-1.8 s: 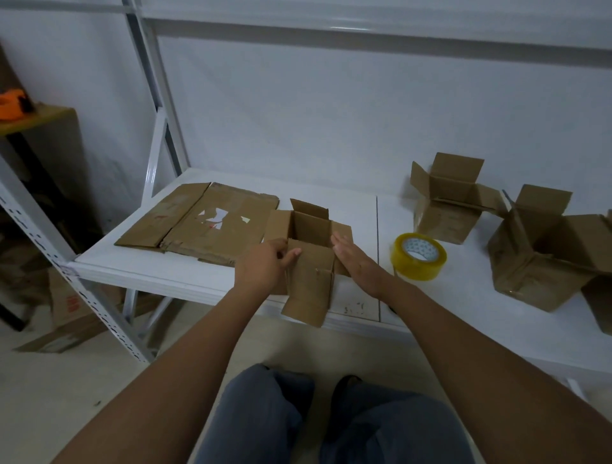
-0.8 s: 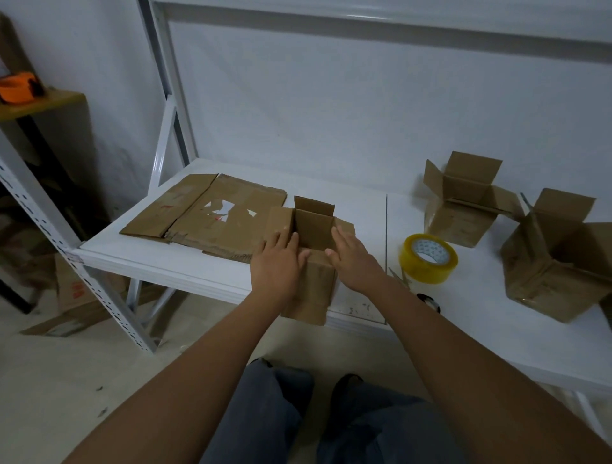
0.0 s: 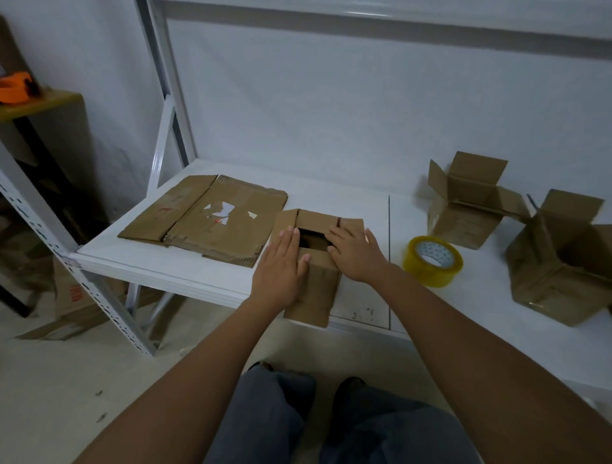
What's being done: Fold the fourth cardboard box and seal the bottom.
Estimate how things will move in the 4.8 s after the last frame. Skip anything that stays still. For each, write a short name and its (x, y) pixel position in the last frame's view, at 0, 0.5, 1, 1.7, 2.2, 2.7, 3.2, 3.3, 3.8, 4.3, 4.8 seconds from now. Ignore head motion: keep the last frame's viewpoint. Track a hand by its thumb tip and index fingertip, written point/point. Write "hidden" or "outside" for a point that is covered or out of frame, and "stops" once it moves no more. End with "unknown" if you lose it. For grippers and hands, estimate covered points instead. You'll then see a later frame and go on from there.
small cardboard box: (316, 260) (312, 260) (328, 262) (337, 261) (344, 259) (344, 260) (349, 257) (353, 260) (342, 259) stops
yellow tape roll: (433, 260) (433, 260) (433, 260) (433, 260) (433, 260) (435, 259) (431, 261) (432, 276) (417, 339) (385, 318) (397, 276)
left hand: (305, 251)/(294, 225) (311, 251)/(297, 224) (318, 248)/(312, 202) (347, 267)/(338, 237) (360, 259)/(351, 233) (365, 259)/(352, 234) (370, 247)/(361, 217) (379, 245)/(371, 219) (367, 277)/(390, 291) (345, 263)/(350, 266) (308, 240)/(317, 244)
right hand: (330, 244)/(326, 229) (331, 245)/(321, 227) (348, 251)/(344, 234) (359, 241)/(375, 233) (398, 260)/(396, 254) (431, 289)/(422, 249) (445, 252)/(435, 233) (429, 269)/(435, 246) (415, 344)/(418, 292) (382, 331)/(388, 264) (380, 288)/(385, 238)

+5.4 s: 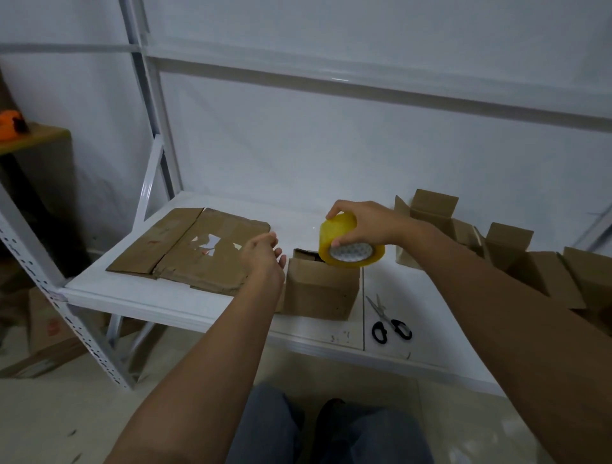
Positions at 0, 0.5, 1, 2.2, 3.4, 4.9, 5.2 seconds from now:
small cardboard box: (321, 284) (321, 284) (317, 290) (316, 289) (327, 280) (308, 271) (312, 261)
yellow tape roll: (350, 241) (335, 259) (328, 259) (327, 258) (387, 277) (347, 316) (338, 311)
left hand: (276, 236)/(276, 236) (269, 268)/(272, 271) (280, 280)/(283, 280) (296, 276)/(298, 268) (335, 278)/(328, 254) (313, 281)/(322, 269) (325, 266)/(329, 255)
right hand: (329, 242)/(326, 216) (311, 256)/(306, 235) (302, 257)/(306, 238) (302, 255)/(307, 236) (364, 272)/(355, 253) (331, 302)/(332, 283) (326, 284)/(336, 278)

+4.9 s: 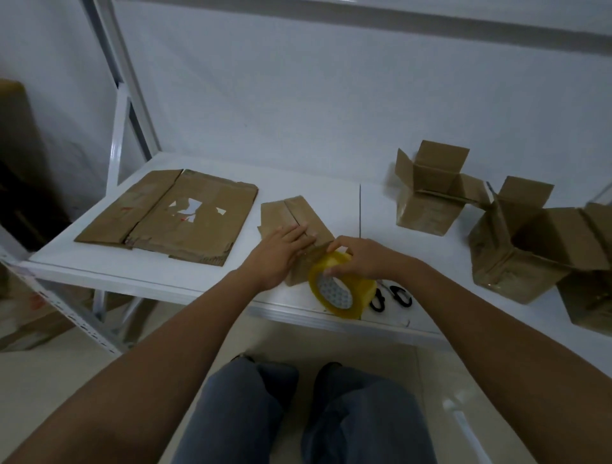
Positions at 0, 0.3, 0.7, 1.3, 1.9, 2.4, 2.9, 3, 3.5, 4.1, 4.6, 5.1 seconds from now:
small cardboard box: (295, 235) (299, 225) (302, 220) (305, 211) (309, 210) stops
yellow tape roll: (340, 285) (330, 279) (330, 275) (326, 272) (329, 276) (329, 276) (329, 276) (329, 276) (330, 272) (308, 277) (307, 278) (302, 281)
black-handled scissors: (387, 291) (387, 291) (387, 291) (387, 291) (378, 287) (363, 252) (348, 242) (345, 238) (340, 235) (335, 240) (331, 243) (328, 245)
left hand: (301, 247)/(312, 233) (315, 230)/(321, 218) (319, 225)/(323, 213) (320, 221)/(320, 210) (327, 240)/(320, 215) (327, 239)/(318, 214) (325, 240)/(315, 212) (325, 241)/(314, 211) (317, 243)/(313, 246) (301, 244)/(303, 246) (303, 243)/(307, 245) (299, 246)/(302, 249)
right hand: (322, 270)/(324, 249) (316, 251)/(328, 243) (333, 248)/(331, 237) (330, 241)/(330, 241) (375, 300)/(392, 289) (358, 260)/(364, 260) (345, 247)/(346, 247) (341, 244)/(342, 243) (339, 241)/(340, 241) (336, 246)/(335, 245) (325, 249)/(330, 251) (325, 251)/(325, 252)

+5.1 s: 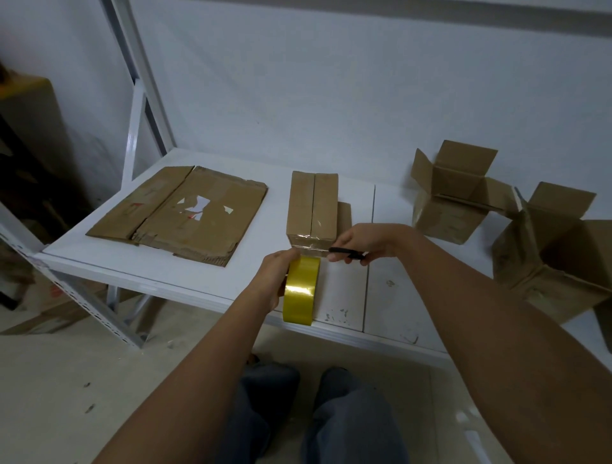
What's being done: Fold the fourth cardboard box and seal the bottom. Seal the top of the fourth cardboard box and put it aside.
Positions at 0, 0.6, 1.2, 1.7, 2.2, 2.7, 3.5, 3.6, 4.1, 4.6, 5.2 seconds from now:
small cardboard box: (314, 210) (314, 210) (314, 210) (314, 210) (314, 210) (314, 210) (319, 207) (320, 208) (309, 217) (290, 229) (285, 238)
yellow tape roll: (300, 290) (302, 295) (302, 316) (285, 346) (305, 327) (341, 292) (429, 264) stops
black-handled scissors: (334, 251) (343, 260) (355, 292) stops
left hand: (300, 252)/(303, 256) (302, 253)/(303, 254) (296, 291)/(307, 277) (278, 367)/(274, 300) (309, 346)/(286, 287) (347, 304)/(328, 260) (342, 228)/(340, 208) (342, 226)/(340, 206) (309, 210)/(312, 197) (300, 237)/(296, 215) (299, 251)/(286, 227)
right hand: (328, 258)/(329, 258) (331, 264)/(340, 267) (327, 280)/(328, 269) (293, 312)/(292, 311) (335, 296)/(326, 299) (354, 302)/(365, 276) (411, 266)/(413, 251) (393, 251)/(403, 229) (329, 206)/(326, 196) (314, 219)/(310, 208) (312, 220)/(303, 226)

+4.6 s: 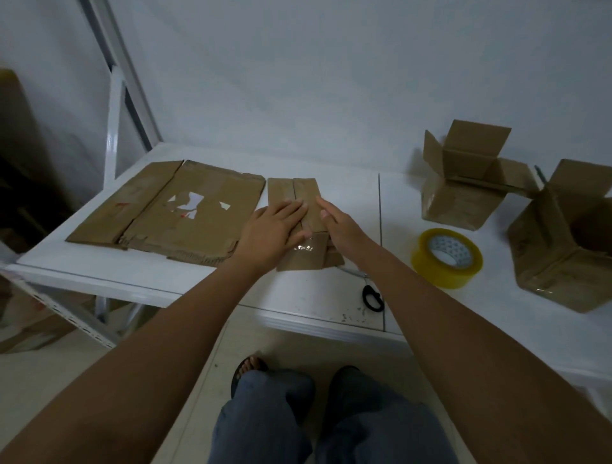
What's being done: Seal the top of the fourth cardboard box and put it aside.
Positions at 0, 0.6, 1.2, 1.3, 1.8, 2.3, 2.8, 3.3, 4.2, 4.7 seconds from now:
small cardboard box: (297, 223) (292, 232) (279, 250) (283, 252) (296, 273) (321, 254) stops
yellow tape roll: (447, 257) (447, 257) (447, 257) (447, 257) (447, 257) (447, 257) (426, 258) (397, 312) (404, 312) (419, 282)
left hand: (311, 230)/(303, 207) (310, 246)/(294, 220) (270, 239)/(275, 214) (275, 255)/(279, 223) (302, 284)/(299, 258) (332, 256)/(333, 234) (340, 242)/(339, 226) (391, 262)/(414, 290) (325, 288)/(330, 288) (271, 255)/(278, 251)
right hand: (323, 210)/(317, 198) (321, 211)/(311, 218) (302, 266)/(304, 220) (323, 258)/(314, 218) (321, 232)/(313, 221) (389, 262)/(404, 229) (438, 268)/(437, 243) (399, 362)/(419, 310) (397, 380)/(421, 304) (408, 320)/(415, 258)

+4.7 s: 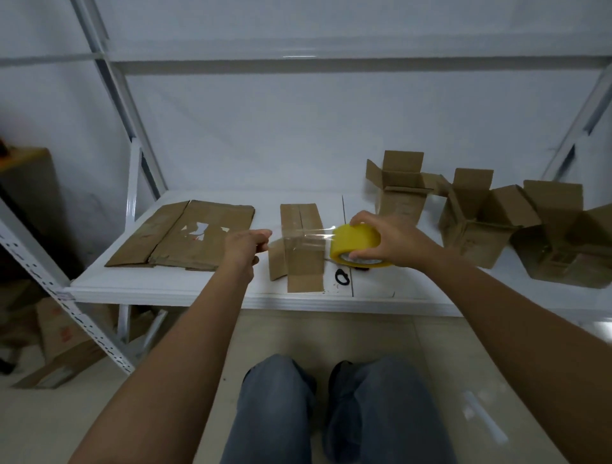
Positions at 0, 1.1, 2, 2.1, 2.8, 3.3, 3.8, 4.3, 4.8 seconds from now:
small cardboard box: (302, 244) (302, 244) (302, 244) (302, 244) (300, 241) (296, 238) (282, 229) (290, 225) (292, 220)
yellow tape roll: (361, 247) (350, 232) (345, 236) (345, 237) (339, 251) (341, 249) (310, 263) (301, 260) (284, 255)
left hand: (266, 236)/(270, 234) (260, 231)/(261, 232) (259, 232)/(258, 233) (260, 234)/(259, 236) (278, 247)/(284, 251) (275, 231)/(280, 233) (284, 231)/(281, 224) (289, 233)/(285, 217) (279, 225)/(283, 212)
right hand: (347, 255)/(348, 224) (337, 239)/(329, 220) (334, 241)/(320, 223) (335, 242)/(320, 225) (329, 254)/(317, 233) (325, 251)/(313, 233) (291, 253)/(286, 238) (294, 252)/(297, 236) (272, 236)/(285, 233)

